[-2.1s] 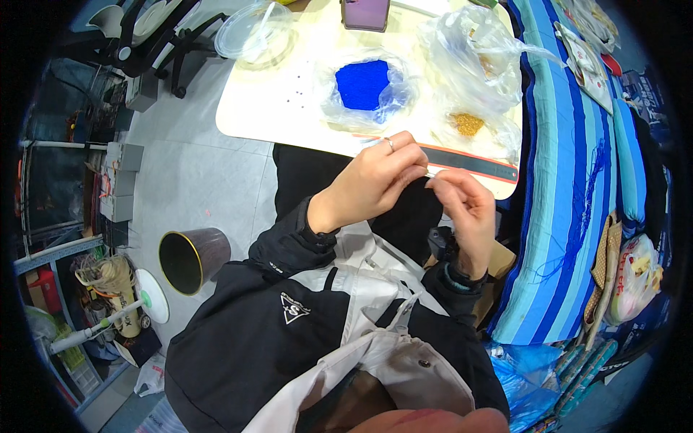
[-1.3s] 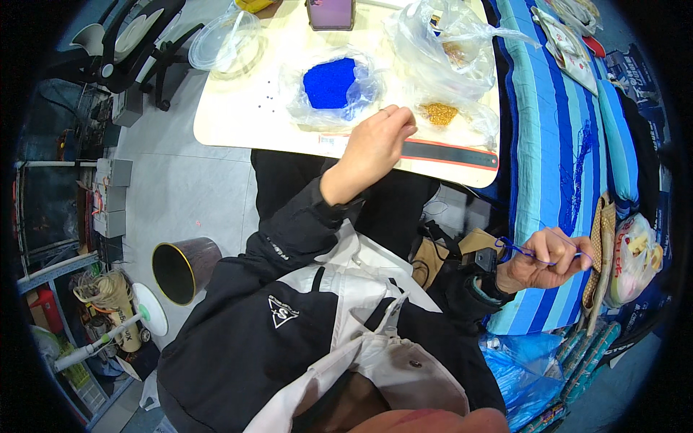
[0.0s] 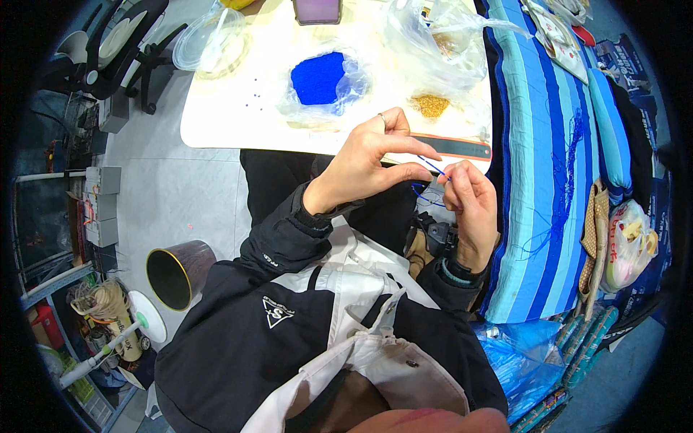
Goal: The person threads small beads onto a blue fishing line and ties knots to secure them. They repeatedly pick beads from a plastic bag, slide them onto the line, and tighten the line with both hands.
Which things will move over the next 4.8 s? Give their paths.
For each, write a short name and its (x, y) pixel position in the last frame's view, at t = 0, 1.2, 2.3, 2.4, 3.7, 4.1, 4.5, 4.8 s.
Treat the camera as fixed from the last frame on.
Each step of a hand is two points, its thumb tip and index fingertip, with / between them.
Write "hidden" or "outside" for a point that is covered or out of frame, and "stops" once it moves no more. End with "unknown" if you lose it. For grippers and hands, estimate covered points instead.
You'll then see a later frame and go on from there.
blue fishing line with beads: (435, 171) (429, 174) (508, 187) (508, 186) (431, 178) (432, 171) stops
left hand: (426, 184)/(438, 154) (423, 168)/(425, 157) (362, 87)/(365, 82) (361, 85)/(364, 81) (422, 155)/(429, 149) (424, 172)/(425, 160) (422, 170)/(424, 161) (420, 166)/(425, 158)
right hand: (454, 169)/(440, 178) (435, 170)/(426, 169) (565, 171)/(564, 178) (564, 170)/(562, 176) (440, 161)/(429, 172) (439, 163)/(432, 168) (437, 162)/(430, 169) (436, 163)/(426, 167)

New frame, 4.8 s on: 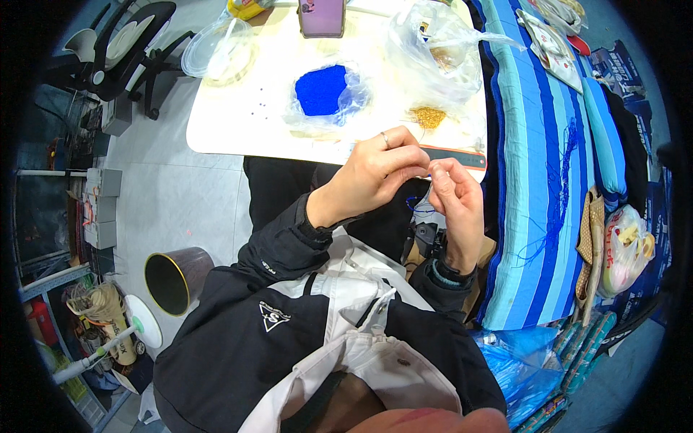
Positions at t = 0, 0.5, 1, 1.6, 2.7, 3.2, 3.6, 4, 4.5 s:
blue fishing line with beads: (428, 178) (516, 226) (548, 239) (507, 220) (431, 204) (501, 215) (452, 226) (389, 174) (404, 178)
left hand: (417, 173)/(422, 166) (414, 157)/(419, 153) (414, 138)/(418, 133) (435, 125)/(443, 114) (389, 167)/(388, 161) (282, 154)/(280, 150) (258, 111)/(257, 108) (376, 166)/(388, 163) (391, 179)/(389, 174)
right hand: (433, 170)/(424, 174) (575, 222)/(568, 230) (586, 245)/(585, 252) (519, 198)/(511, 204) (468, 173)/(466, 175) (562, 202)/(559, 211) (495, 202)/(494, 219) (397, 166)/(389, 184) (413, 175)/(407, 177)

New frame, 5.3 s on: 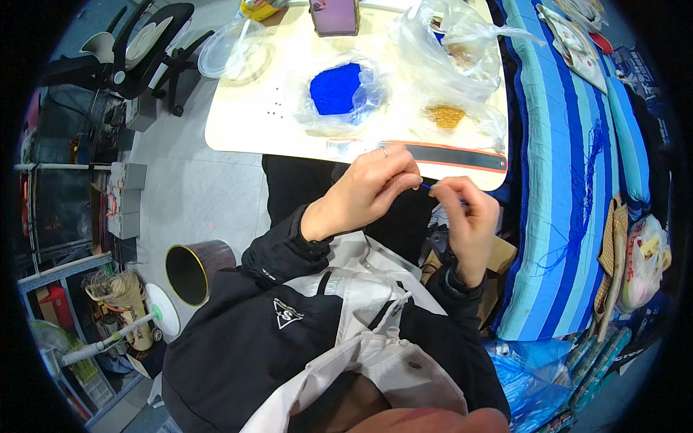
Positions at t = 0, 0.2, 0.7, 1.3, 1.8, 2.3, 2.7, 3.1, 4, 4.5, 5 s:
blue fishing line with beads: (428, 187) (501, 220) (563, 255) (527, 236) (473, 192) (445, 176) (445, 181) (446, 182) (441, 186) (511, 211) (528, 209)
left hand: (414, 180)/(408, 179) (413, 170)/(408, 169) (408, 146)/(406, 143) (440, 117)/(444, 111) (464, 167)/(470, 161) (433, 185)/(441, 157) (432, 190)/(441, 165) (433, 184)/(439, 167) (431, 180)/(436, 172) (366, 108)/(371, 100) (362, 97)/(364, 92)
right hand: (441, 187)/(438, 189) (546, 205)/(541, 217) (604, 266)/(598, 274) (559, 221)/(555, 225) (484, 180)/(469, 181) (462, 180)/(455, 175) (451, 183)/(448, 184) (451, 184)/(449, 185) (443, 187)/(440, 187) (575, 206)/(566, 207) (580, 201)/(577, 197)

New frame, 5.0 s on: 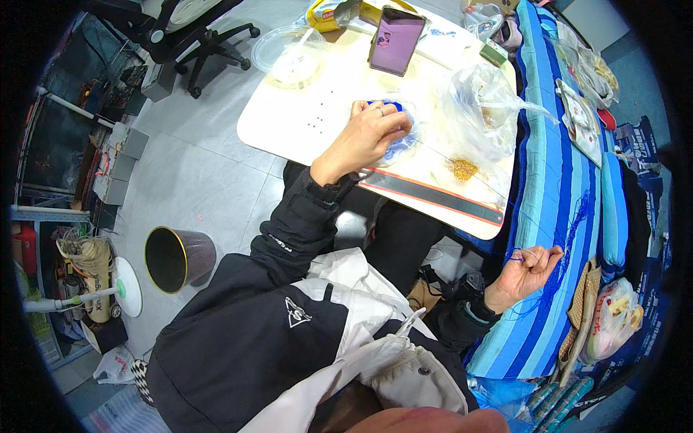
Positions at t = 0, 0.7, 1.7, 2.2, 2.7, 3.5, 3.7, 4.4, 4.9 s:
blue fishing line with beads: (520, 257) (521, 260) (507, 288) (499, 285) (479, 251) (469, 243) (467, 242) (465, 243) (465, 249)
left hand: (401, 136)/(405, 132) (406, 138)/(412, 137) (305, 157)/(286, 129) (353, 183)/(336, 139) (363, 187)/(353, 147) (374, 195)/(372, 157) (375, 195)/(374, 157) (331, 180)/(335, 176) (329, 155)/(334, 149)
right hand: (561, 257)/(559, 253) (562, 262)/(560, 259) (549, 300)/(543, 303) (545, 308)/(538, 310) (530, 268)/(524, 275) (526, 252)/(514, 258) (521, 248)/(510, 256) (518, 247)/(506, 257) (518, 256)/(506, 263)

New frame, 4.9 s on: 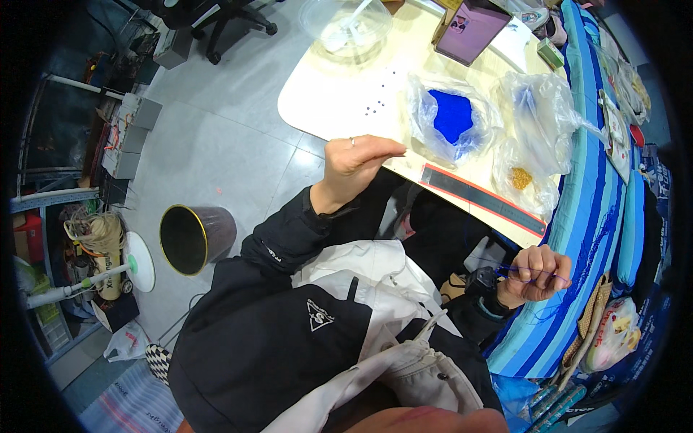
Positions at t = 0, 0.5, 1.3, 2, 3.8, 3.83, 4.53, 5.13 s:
blue fishing line with beads: (522, 270) (520, 268) (516, 263) (516, 260) (523, 266) (523, 266) (518, 264) (514, 250)
left hand: (394, 150)/(403, 145) (405, 124)/(421, 105) (390, 167)/(390, 162) (409, 94)/(412, 83) (377, 68)/(376, 65) (377, 68)/(376, 65) (436, 93)/(441, 89) (455, 166)/(469, 137)
right hand: (568, 287)/(554, 289) (565, 282)/(551, 286) (561, 276)/(547, 281) (556, 269)/(546, 274) (558, 266)/(548, 274) (558, 265)/(549, 274) (552, 269)/(537, 273) (540, 247)/(528, 257)

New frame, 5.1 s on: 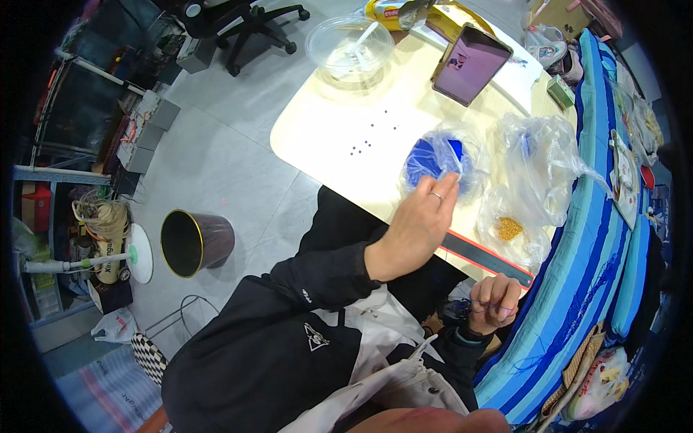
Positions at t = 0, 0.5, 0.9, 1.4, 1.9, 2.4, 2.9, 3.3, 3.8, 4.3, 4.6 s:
blue fishing line with beads: (485, 305) (469, 297) (465, 294) (472, 295) (472, 300) (473, 301) (474, 304) (477, 295) (481, 295) (483, 291) (486, 292)
left hand: (436, 213)/(453, 184) (358, 138)/(365, 122) (387, 128)/(390, 120) (396, 121)/(396, 120) (387, 115)/(386, 115) (393, 118)/(392, 118) (401, 95)/(398, 93) (452, 166)/(461, 158) (489, 266)/(485, 270) (478, 286)/(482, 283) (478, 280)/(477, 278)
right hand: (513, 306)/(500, 313) (497, 291)/(482, 311) (496, 292)/(486, 307) (505, 294)/(490, 305) (505, 309)/(494, 313) (507, 309)/(495, 312) (507, 306)/(492, 315) (493, 279)/(485, 285) (498, 285)/(471, 291) (488, 292)/(478, 292) (490, 295)/(483, 294)

